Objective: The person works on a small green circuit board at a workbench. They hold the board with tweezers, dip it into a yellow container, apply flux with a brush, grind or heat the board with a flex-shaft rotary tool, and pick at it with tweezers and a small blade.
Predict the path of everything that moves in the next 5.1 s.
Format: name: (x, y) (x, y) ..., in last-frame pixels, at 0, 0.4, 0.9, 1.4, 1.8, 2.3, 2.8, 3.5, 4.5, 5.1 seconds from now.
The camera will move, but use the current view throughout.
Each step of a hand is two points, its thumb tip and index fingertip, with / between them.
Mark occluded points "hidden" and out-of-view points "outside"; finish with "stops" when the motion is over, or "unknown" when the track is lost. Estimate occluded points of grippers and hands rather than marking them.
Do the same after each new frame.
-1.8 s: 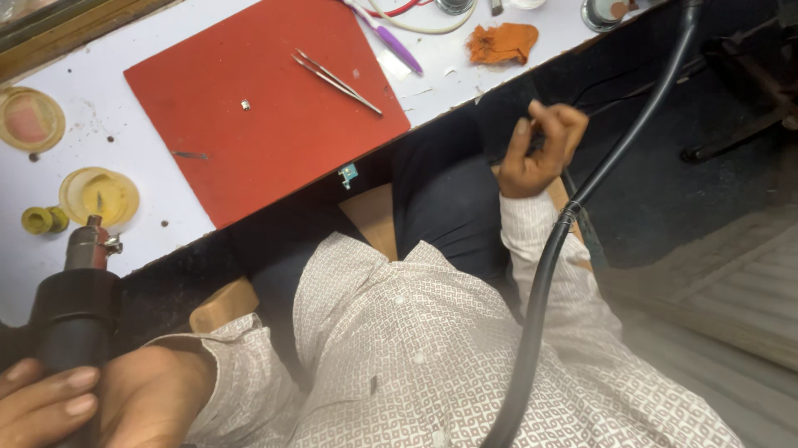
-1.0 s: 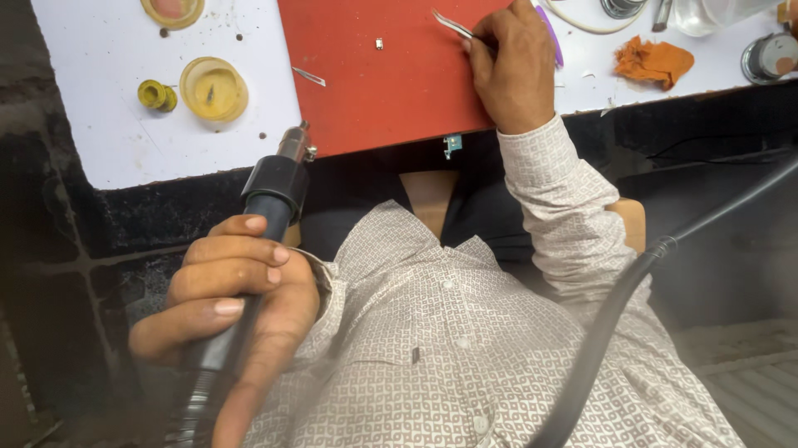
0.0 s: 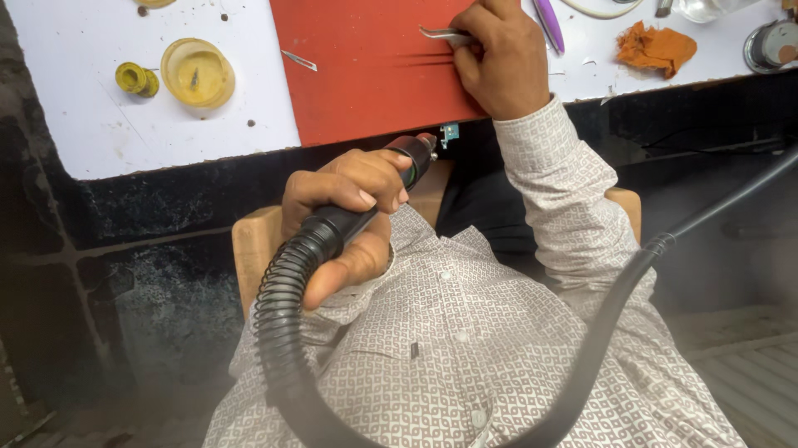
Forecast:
black hot air gun with hose: (359, 199) (356, 196) (349, 205) (349, 206) (349, 204) (350, 204) (349, 205) (338, 214) (350, 211) (368, 210)
curved metal tweezers: (456, 36) (524, 31) (488, 68) (500, 43) (497, 38) (496, 37) (498, 25) (437, 43) (453, 37) (451, 167)
left hand: (308, 305)/(353, 196) (305, 303)/(350, 195) (303, 315)/(346, 204) (305, 316)/(348, 210) (306, 310)/(349, 204) (308, 308)/(350, 203) (311, 311)/(349, 206) (295, 329)/(336, 215) (386, 192)/(362, 185) (413, 170)/(402, 151)
right hand: (465, 41)/(463, 29) (516, 44)/(517, 14) (491, 81)/(495, 59) (509, 52)/(506, 33) (503, 49)/(500, 32) (501, 50)/(499, 31) (505, 36)/(499, 14) (452, 48)/(443, 35) (448, 48)/(452, 41) (445, 167)/(433, 158)

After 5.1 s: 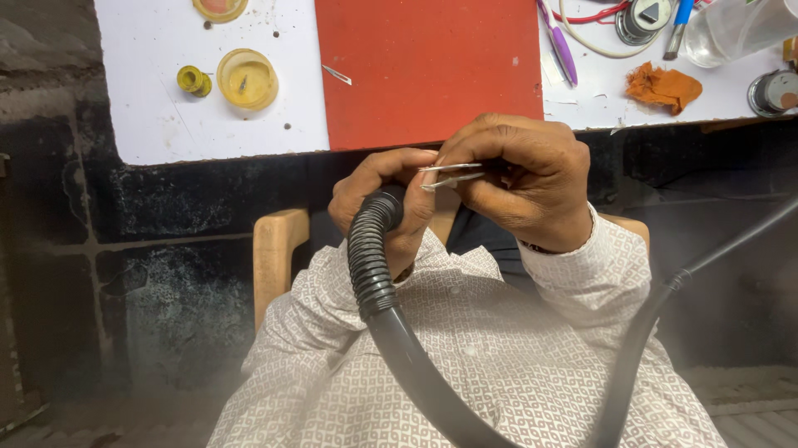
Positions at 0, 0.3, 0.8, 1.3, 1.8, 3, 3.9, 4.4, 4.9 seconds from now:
black hot air gun with hose: (387, 205) (386, 208) (388, 209) (388, 210) (389, 208) (375, 196) (403, 202) (401, 187) (401, 178)
curved metal tweezers: (466, 172) (474, 165) (476, 182) (476, 185) (476, 185) (497, 220) (426, 237) (411, 249) (412, 245)
tiny silver connector: hidden hidden (440, 172) (443, 175) (443, 175) (495, 186) hidden hidden hidden
left hand: (431, 172)/(423, 154) (426, 170)/(420, 162) (432, 174)/(423, 166) (434, 175)/(425, 167) (433, 177)/(427, 167) (372, 292)/(383, 192) (413, 277)/(423, 221) (374, 291)/(418, 197) (366, 275)/(416, 181)
right hand: (461, 171)/(451, 160) (467, 178)/(464, 151) (476, 192)/(483, 163) (475, 196)/(481, 169) (474, 194)/(481, 172) (502, 219)/(492, 214) (437, 226)/(423, 224) (424, 222)/(409, 219) (420, 224)/(409, 221)

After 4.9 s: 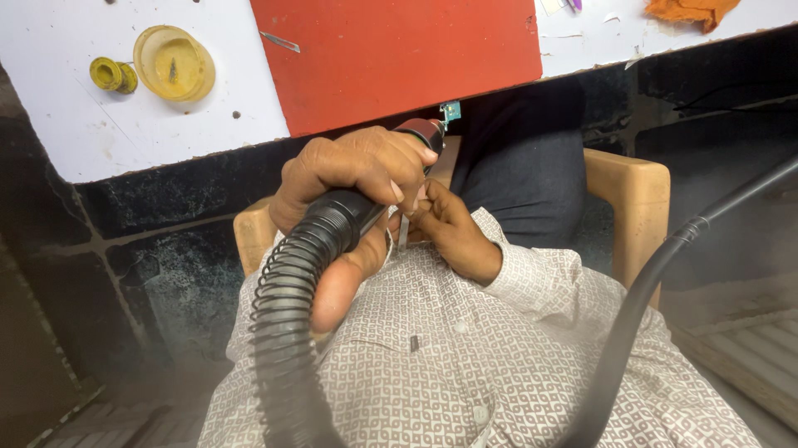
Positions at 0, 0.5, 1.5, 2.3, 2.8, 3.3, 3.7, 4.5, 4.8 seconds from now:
curved metal tweezers: (405, 225) (404, 224) (405, 217) (405, 216) (406, 216) (405, 213) (407, 204) (404, 190) (410, 189)
left hand: (330, 325)/(380, 190) (335, 325)/(386, 190) (332, 326)/(384, 189) (333, 319)/(386, 185) (336, 315)/(390, 184) (332, 315)/(385, 184) (316, 315)/(377, 179) stops
right hand: (411, 202)/(399, 199) (410, 203)/(401, 201) (412, 198)/(404, 194) (411, 194)/(403, 192) (412, 195)/(404, 194) (413, 196)/(405, 192) (415, 184)/(406, 184) (418, 166)/(413, 164) (421, 165)/(417, 166)

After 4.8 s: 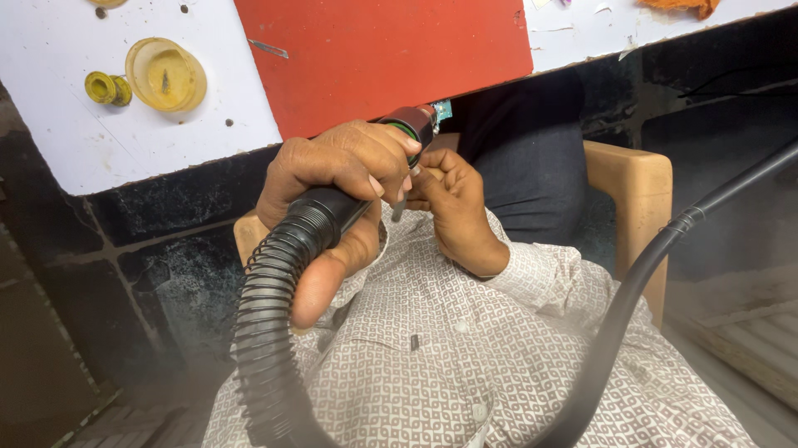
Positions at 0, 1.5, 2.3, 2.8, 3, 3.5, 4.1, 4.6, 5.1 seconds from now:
curved metal tweezers: (407, 189) (420, 179) (425, 178) (423, 178) stops
left hand: (305, 325)/(359, 186) (314, 320)/(366, 183) (315, 318)/(364, 181) (314, 320)/(361, 185) (310, 325)/(360, 185) (318, 322)/(367, 183) (331, 319)/(374, 183) (329, 320)/(371, 183) (321, 325)/(372, 180)

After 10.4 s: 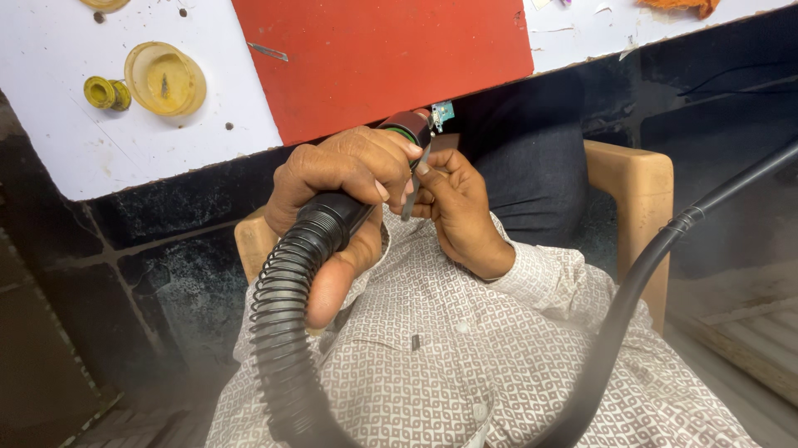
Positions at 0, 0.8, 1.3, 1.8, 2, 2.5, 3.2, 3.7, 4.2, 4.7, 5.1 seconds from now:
curved metal tweezers: (418, 174) (418, 177) (418, 175) (419, 175) (419, 175) (412, 189) (480, 158) (477, 142) (479, 135) stops
left hand: (325, 329)/(366, 185) (325, 325)/(373, 187) (326, 332)/(370, 190) (328, 334)/(370, 197) (329, 333)/(368, 199) (324, 335)/(366, 200) (301, 330)/(353, 191) (308, 336)/(360, 196) (321, 319)/(369, 184) (320, 319)/(369, 183) (318, 334)/(367, 200)
right hand: (425, 164)/(420, 165) (426, 165)/(418, 163) (425, 165)/(420, 164) (425, 164)/(422, 165) (424, 165)/(421, 164) (415, 179)/(410, 178) (484, 165)/(480, 159) (485, 146)/(481, 145) (487, 135)/(483, 134) (484, 130)/(482, 129) (491, 131)/(489, 129)

